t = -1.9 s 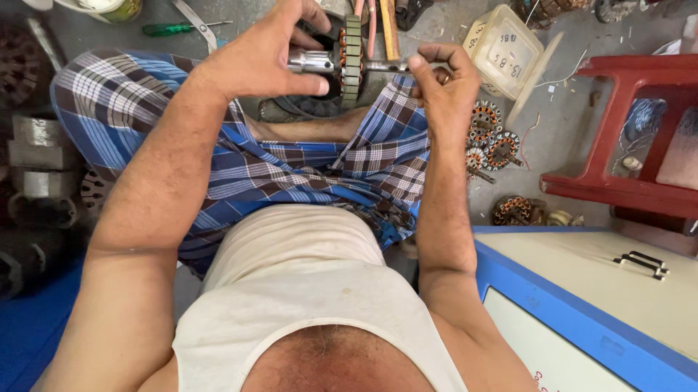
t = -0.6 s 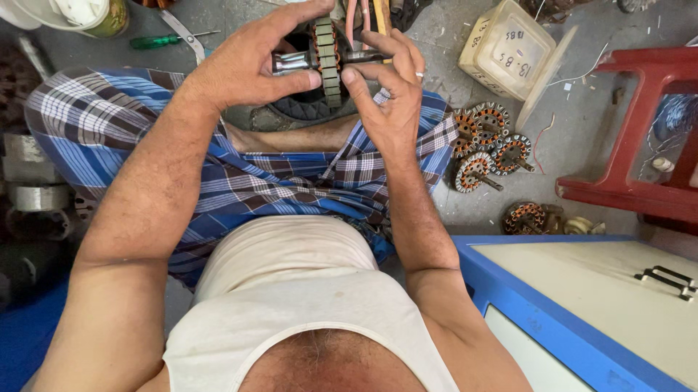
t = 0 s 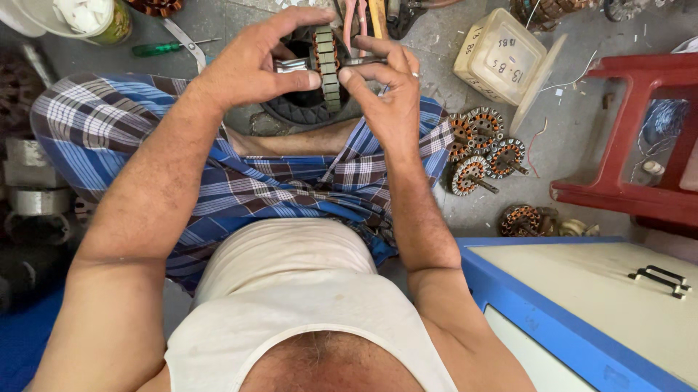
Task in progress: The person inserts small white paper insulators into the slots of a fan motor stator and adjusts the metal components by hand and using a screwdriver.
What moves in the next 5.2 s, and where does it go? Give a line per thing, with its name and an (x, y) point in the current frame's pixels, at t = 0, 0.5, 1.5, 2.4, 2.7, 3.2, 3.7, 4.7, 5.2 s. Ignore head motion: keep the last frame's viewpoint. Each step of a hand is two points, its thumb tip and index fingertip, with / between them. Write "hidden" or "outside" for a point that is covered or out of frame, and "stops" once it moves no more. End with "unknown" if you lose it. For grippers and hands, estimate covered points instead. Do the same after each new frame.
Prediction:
copper-wound fan stator on a steel shaft: (327, 68) (323, 51) (309, 58) stops
small white paper insulator: hidden hidden hidden (323, 146) (323, 156) (325, 143) (324, 143) (329, 144) (332, 123)
left hand: (319, 83)/(333, 15) outside outside (316, 152)/(315, 143) (315, 163)/(312, 158) (320, 154)/(314, 142) (319, 152)/(318, 136) (324, 150)/(320, 138) (319, 134)/(318, 114)
right hand: (342, 76)/(345, 71) (376, 26)/(375, 21) outside (327, 151)/(332, 143) (325, 162)/(330, 153) (332, 150)/(337, 135) (326, 150)/(331, 133) (332, 146)/(337, 135) (339, 129)/(343, 117)

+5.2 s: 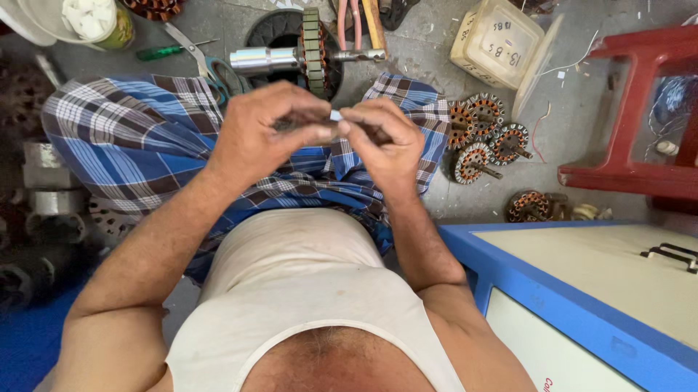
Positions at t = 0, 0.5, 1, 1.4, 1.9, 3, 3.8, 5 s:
copper-wound fan stator on a steel shaft: (313, 53) (329, 59) (330, 62) (330, 62) (329, 62) (324, 60) (329, 59) (355, 67)
small white paper insulator: (336, 115) (344, 67) (345, 68) (343, 70) (341, 70) (331, 67) hidden hidden
left hand: (322, 127)/(320, 107) (315, 73)/(330, 12) (324, 77)/(334, 17) (319, 71)/(331, 21) (320, 68)/(333, 22) (314, 78)/(308, 57) (314, 71)/(309, 59) (328, 121)/(336, 5)
right hand: (343, 121)/(346, 108) (349, 77)/(352, 63) (348, 77)/(355, 68) (348, 82)/(353, 72) (352, 78)/(352, 65) (343, 71)/(344, 59) (339, 71)/(345, 56) (386, 57)/(382, 59)

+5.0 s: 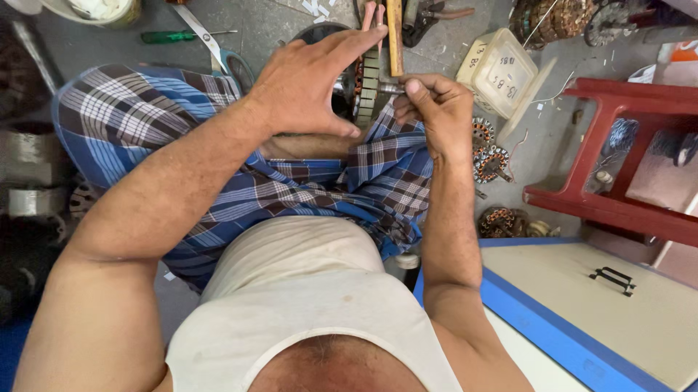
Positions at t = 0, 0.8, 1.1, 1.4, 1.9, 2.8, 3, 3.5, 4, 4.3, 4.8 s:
copper-wound fan stator on a steel shaft: (368, 81) (367, 83) (368, 82) (370, 83) (361, 91) (362, 92) (366, 96) (371, 85) stops
green-handled screwdriver: (182, 36) (182, 36) (182, 36) (182, 36) (182, 36) (182, 36) (182, 36) (182, 36) (182, 36) (223, 25) (198, 41)
left hand: (350, 137)/(378, 30) (358, 132)/(369, 10) (357, 130)/(368, 14) (352, 132)/(374, 23) (336, 136)/(387, 46) (343, 112)/(373, 48) (344, 113)/(372, 52) (212, 21)/outside (186, 69)/(177, 42) (200, 63)/(191, 52) (180, 65)/(165, 52)
right hand: (410, 81)/(404, 81) (411, 80)/(399, 82) (411, 81)/(401, 83) (411, 84)/(401, 85) (396, 95)/(391, 88) (396, 93)/(403, 77) (413, 90)/(417, 76) (355, 108)/(352, 95) (363, 54)/(359, 40) (387, 62)/(383, 48) (426, 97)/(431, 88)

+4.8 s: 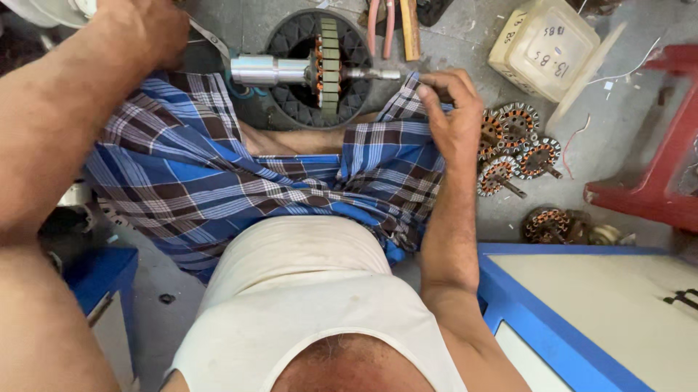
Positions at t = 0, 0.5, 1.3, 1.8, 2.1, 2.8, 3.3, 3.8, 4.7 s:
copper-wound fan stator on a steel shaft: (328, 70) (328, 70) (328, 70) (328, 70) (338, 85) (352, 82) (357, 78) (358, 79) (354, 75)
green-handled screwdriver: (185, 42) (298, 172) (455, 150) (407, 121) (407, 120) (449, 128) (452, 128) (425, 129) (429, 102)
left hand: (167, 68)/(152, 56) (280, 178)/(276, 155) (338, 208)/(339, 183) (347, 181)/(332, 135) (332, 136)/(352, 27) (349, 137)/(366, 30) (355, 139)/(379, 31) (347, 104)/(379, 28) (345, 101)/(372, 49)
right hand: (421, 88)/(425, 78) (335, 200)/(341, 158) (426, 150)/(445, 122) (383, 115)/(395, 103) (380, 113)/(396, 101) (417, 115)/(447, 109) (419, 116)/(451, 110) (393, 117)/(422, 112) (394, 100)/(423, 82)

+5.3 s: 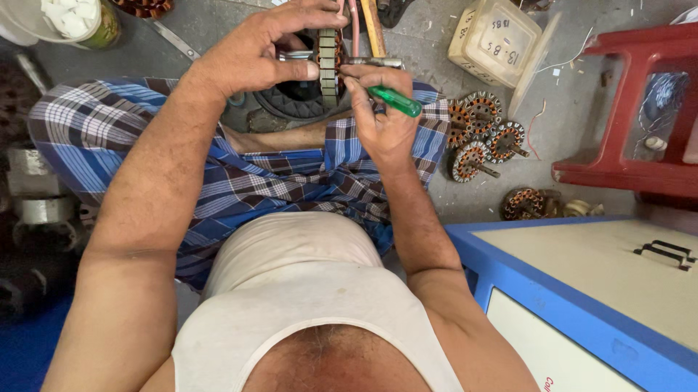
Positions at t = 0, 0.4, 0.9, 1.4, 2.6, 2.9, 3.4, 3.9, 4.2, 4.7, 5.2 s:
copper-wound fan stator on a steel shaft: (328, 64) (331, 58) (329, 57) (327, 57) (335, 51) (346, 62) stops
green-handled screwdriver: (382, 93) (398, 80) (379, 58) (390, 21) outside hidden hidden hidden hidden hidden hidden
small white paper insulator: hidden hidden hidden hidden hidden hidden hidden outside (339, 6) (372, 126) (353, 162)
left hand: (319, 75)/(339, 24) (318, 81)/(309, 32) (331, 105)/(304, 71) (330, 106)/(304, 68) (326, 94)/(309, 36) outside outside outside outside (347, 136)/(352, 121) (343, 170)/(341, 162)
right hand: (352, 85)/(366, 82) (365, 73)/(386, 64) (348, 64)/(365, 48) (358, 40)/(381, 9) (412, 20)/outside (368, 68)/(369, 63) outside outside outside (382, 125)/(390, 120) (353, 169)/(354, 152)

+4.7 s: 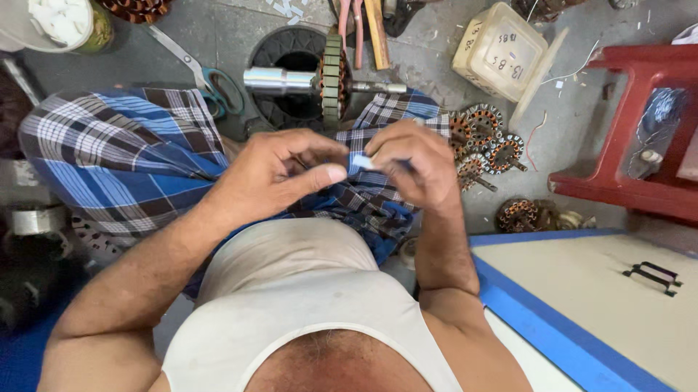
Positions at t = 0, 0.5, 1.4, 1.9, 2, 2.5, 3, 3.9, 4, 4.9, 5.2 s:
copper-wound fan stator on a steel shaft: (332, 82) (332, 82) (332, 82) (332, 82) (332, 82) (332, 82) (332, 82) (345, 99) stops
small white paper insulator: (362, 161) (342, 195) (343, 187) (345, 188) (344, 188) (345, 188) (356, 111) stops
left hand: (336, 175)/(342, 157) (332, 205)/(330, 197) (336, 200)/(339, 184) (339, 198)/(338, 184) (340, 198)/(337, 185) (341, 195)/(338, 185) (324, 101)/(336, 50) (334, 106)/(347, 59) (334, 105)/(348, 59) (338, 116)/(349, 59) (337, 115)/(348, 59)
right hand: (373, 159)/(381, 157) (344, 201)/(344, 185) (347, 192)/(351, 179) (348, 189)/(352, 178) (348, 190)/(352, 180) (348, 189)/(352, 181) (362, 119)/(364, 105) (365, 110)/(363, 96) stops

